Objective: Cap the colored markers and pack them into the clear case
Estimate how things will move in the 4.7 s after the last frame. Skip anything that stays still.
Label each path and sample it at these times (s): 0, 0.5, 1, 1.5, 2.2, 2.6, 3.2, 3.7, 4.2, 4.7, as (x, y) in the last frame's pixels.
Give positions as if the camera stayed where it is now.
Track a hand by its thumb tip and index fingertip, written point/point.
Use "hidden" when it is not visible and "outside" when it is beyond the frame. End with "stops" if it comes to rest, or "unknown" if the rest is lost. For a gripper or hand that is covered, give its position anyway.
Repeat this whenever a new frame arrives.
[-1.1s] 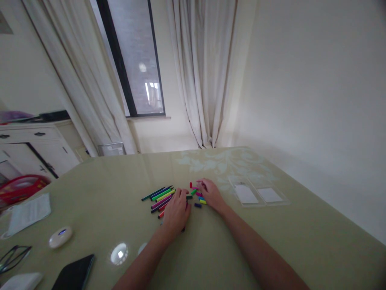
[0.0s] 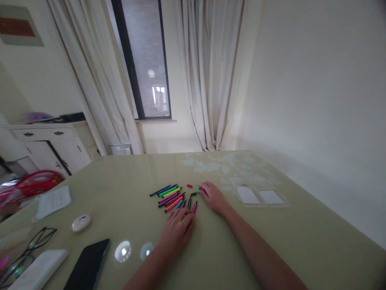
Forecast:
red marker: hidden (175, 198) (175, 198) (173, 197) (178, 194) (194, 205) (196, 209) (198, 213) (203, 218) (205, 220)
red marker cap: (189, 186) (189, 186) (189, 186) (189, 186) (209, 193) (223, 198) (223, 202) (219, 209) (218, 213) (220, 215)
left hand: (192, 222)/(196, 218) (159, 201)/(162, 198) (166, 203)/(171, 203) (166, 202)/(166, 205) (174, 201)/(173, 198) (185, 210)/(184, 204) (187, 214)/(185, 209) (190, 217)/(189, 213) (193, 224)/(192, 217) (196, 227)/(196, 222)
right hand: (200, 190)/(197, 188) (207, 196)/(204, 194) (218, 189)/(215, 187) (212, 193)/(209, 192) (188, 186)/(188, 185) (221, 200)/(218, 194) (223, 205)/(222, 203) (219, 211)/(217, 209) (218, 216)/(216, 215) (219, 217)/(217, 218)

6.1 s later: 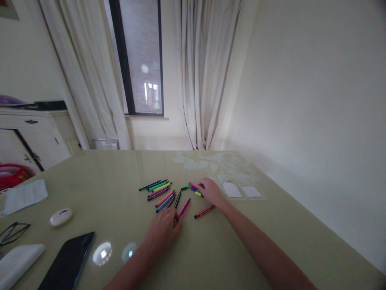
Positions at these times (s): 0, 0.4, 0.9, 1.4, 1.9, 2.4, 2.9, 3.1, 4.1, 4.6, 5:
magenta marker: (183, 209) (183, 197) (183, 197) (182, 197) (184, 203) (185, 200) (186, 201) (186, 201) (189, 202) (190, 202) (192, 204)
magenta marker cap: hidden hidden (212, 189) (209, 191) (207, 192) (206, 193) (205, 193) (205, 194) (204, 197) stops
left hand: (180, 218)/(178, 222) (179, 202)/(176, 208) (175, 201)/(174, 199) (174, 201)/(172, 200) (176, 205)/(173, 203) (174, 204)/(173, 199) (175, 204)/(174, 201) (175, 205)/(175, 201) (177, 207)/(177, 202) (179, 208)/(178, 202) (183, 211)/(183, 209)
right hand: (198, 186)/(197, 190) (194, 186)/(195, 190) (212, 190)/(209, 188) (208, 195)/(209, 193) (208, 193)/(205, 194) (206, 196)/(204, 194) (206, 197)/(203, 195) (205, 197)/(202, 196) (203, 201)/(200, 198) (203, 201)/(200, 199) (202, 202)/(199, 201)

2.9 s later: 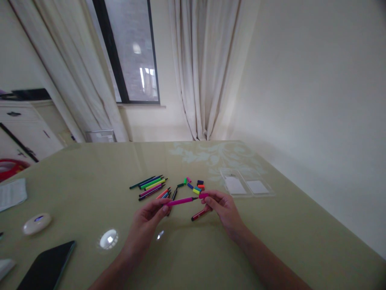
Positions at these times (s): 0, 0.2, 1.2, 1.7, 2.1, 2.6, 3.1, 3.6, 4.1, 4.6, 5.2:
magenta marker: (182, 201) (181, 202) (184, 204) (186, 204) (187, 208) (187, 209) (192, 212) (207, 218) stops
magenta marker cap: (203, 196) (202, 197) (201, 200) (202, 201) (201, 203) (200, 204) (205, 207) (221, 205) (219, 210) stops
black marker: (174, 196) (174, 196) (174, 196) (174, 196) (174, 196) (174, 196) (174, 196) (174, 196) (169, 207) (169, 206) (170, 189)
left hand: (169, 207)/(169, 201) (169, 207)/(169, 201) (171, 209)/(171, 202) (173, 211)/(172, 203) (177, 215)/(178, 212) (177, 217)/(179, 212) (182, 222)/(185, 217) (172, 216)/(174, 210) (169, 215)/(170, 213) (168, 212)/(170, 206) (164, 198)/(166, 194)
right hand: (204, 197)/(201, 195) (204, 198)/(200, 195) (201, 203)/(198, 198) (202, 202)/(198, 198) (200, 204)/(197, 202) (200, 206)/(196, 205) (200, 212)/(200, 209) (218, 209)/(218, 207) (219, 211)/(216, 210) (209, 195)/(208, 194) (197, 181)/(199, 182)

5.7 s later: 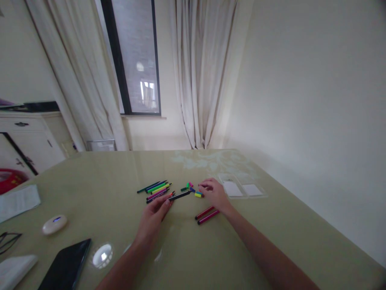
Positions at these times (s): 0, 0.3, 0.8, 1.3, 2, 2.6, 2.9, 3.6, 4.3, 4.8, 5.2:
black marker: (180, 196) (183, 195) (187, 196) (188, 198) (190, 200) (192, 201) (194, 202) (196, 203) (201, 202) (206, 208) (205, 212)
black marker cap: (208, 191) (211, 193) (208, 195) (206, 198) (207, 200) (205, 203) (206, 204) (207, 207) (214, 202) (218, 205) (214, 207)
left hand: (171, 199)/(171, 196) (171, 201)/(170, 197) (173, 205)/(171, 202) (176, 207)/(175, 204) (176, 207)/(176, 205) (180, 210)/(180, 207) (182, 211)/(182, 209) (183, 213)/(183, 212) (179, 212)/(179, 212) (169, 214)/(167, 220) (165, 210)/(162, 215)
right hand: (198, 187)/(198, 187) (209, 196)/(206, 192) (207, 197)/(207, 198) (208, 199)/(205, 196) (206, 202)/(205, 198) (204, 206)/(203, 202) (205, 206)/(203, 203) (206, 209)/(204, 206) (210, 205)/(209, 202) (215, 210)/(212, 208) (211, 199)/(209, 199)

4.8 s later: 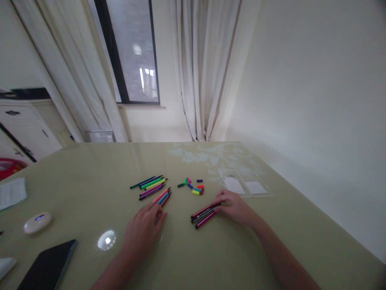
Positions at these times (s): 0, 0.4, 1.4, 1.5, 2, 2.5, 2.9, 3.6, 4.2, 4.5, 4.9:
brown marker: (166, 199) (163, 202) (177, 203) (176, 199) (179, 197) (183, 198) (184, 201) (185, 204) (187, 206) stops
brown marker cap: (202, 192) (202, 192) (210, 188) (209, 190) (203, 194) (202, 197) (201, 196) (201, 201) stops
left hand: (163, 212)/(161, 217) (159, 208)/(156, 213) (167, 202)/(168, 197) (166, 202)/(167, 196) (167, 205)/(166, 200) (170, 206)/(169, 201) (171, 208)/(171, 203) (173, 211)/(173, 206) (175, 213)/(174, 208) (174, 214)/(175, 208) (177, 218)/(179, 212)
right hand: (213, 209)/(211, 206) (210, 197)/(208, 197) (211, 193)/(206, 189) (211, 193)/(207, 190) (203, 195)/(200, 193) (205, 195)/(201, 191) (204, 196)/(200, 193) (201, 204)/(199, 201) stops

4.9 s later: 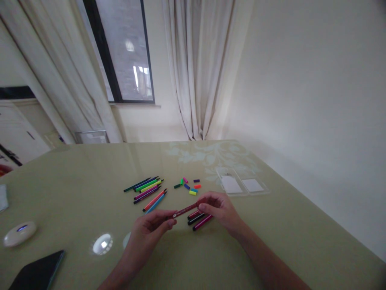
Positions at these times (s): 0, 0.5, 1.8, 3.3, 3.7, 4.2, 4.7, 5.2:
brown marker: (186, 209) (199, 214) (193, 219) stops
brown marker cap: (200, 203) (212, 204) hidden hidden hidden hidden hidden hidden
orange marker: (154, 201) (153, 201) (148, 196) (180, 209) (177, 212) stops
orange marker cap: (197, 187) (197, 187) (205, 189) (199, 202) stops
left hand: (174, 221)/(176, 214) (152, 207)/(151, 208) (144, 198)/(144, 198) (169, 210)/(169, 208) (169, 212)/(169, 206) stops
right hand: (199, 205)/(197, 203) (214, 202)/(212, 201) (204, 188)/(203, 188) (196, 208)/(195, 200) (196, 207)/(194, 201) (198, 205)/(196, 197) (196, 209)/(194, 204) (196, 207)/(195, 203)

